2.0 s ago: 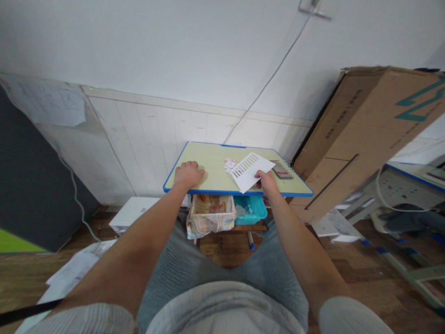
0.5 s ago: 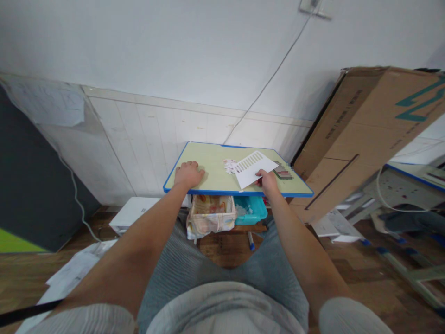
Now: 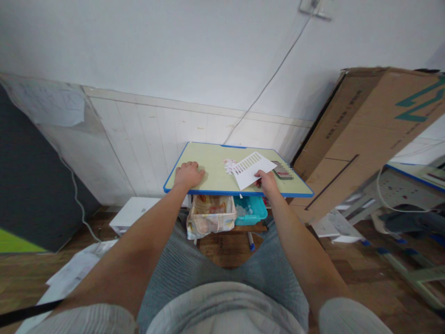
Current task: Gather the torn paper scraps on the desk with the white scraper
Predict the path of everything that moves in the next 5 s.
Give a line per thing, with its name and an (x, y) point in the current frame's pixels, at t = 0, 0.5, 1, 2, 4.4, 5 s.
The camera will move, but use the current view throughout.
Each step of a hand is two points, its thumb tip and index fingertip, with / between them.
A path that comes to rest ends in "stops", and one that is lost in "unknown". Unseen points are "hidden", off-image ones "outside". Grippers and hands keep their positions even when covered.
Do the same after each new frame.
white slotted plastic scraper: (252, 169) (252, 169) (251, 168) (231, 154) (243, 154) (260, 167)
left hand: (202, 171)/(197, 168) (202, 171)/(198, 168) (201, 171)/(197, 169) (208, 150)/(209, 149) unknown
right hand: (255, 174)/(256, 174) (254, 175)/(255, 176) (253, 169)/(255, 170) (229, 159)/(231, 160) (234, 168)/(235, 166) (250, 176)/(253, 186)

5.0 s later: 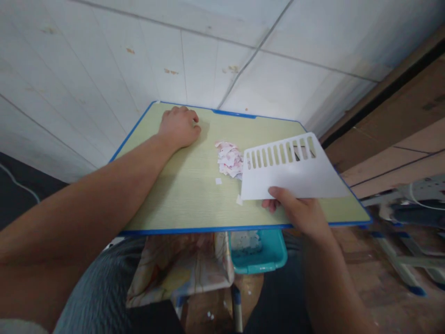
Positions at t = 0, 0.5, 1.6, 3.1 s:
white slotted plastic scraper: (289, 172) (288, 171) (296, 179) (303, 192)
left hand: (198, 128)/(199, 124) (196, 138)/(196, 132) stops
right hand: (265, 189)/(269, 207) (265, 186)/(268, 199) (275, 196)/(283, 208) (280, 207)/(290, 217)

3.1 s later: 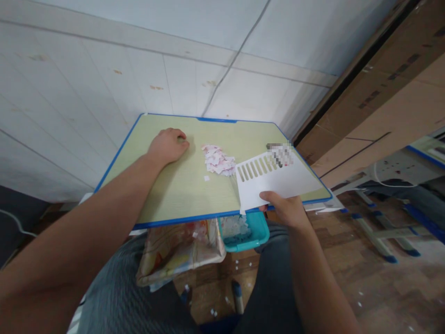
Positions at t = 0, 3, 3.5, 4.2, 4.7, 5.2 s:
white slotted plastic scraper: (273, 180) (225, 160) (223, 169) (258, 119) (249, 125) (251, 125)
pile of torn paper scraps: (219, 161) (219, 161) (219, 161) (217, 161) (212, 160) (210, 158)
right hand: (257, 194)/(266, 201) (223, 183)/(236, 188) (230, 193)/(240, 196) (237, 143)/(248, 152) (228, 146)/(239, 160) (230, 146)/(241, 156)

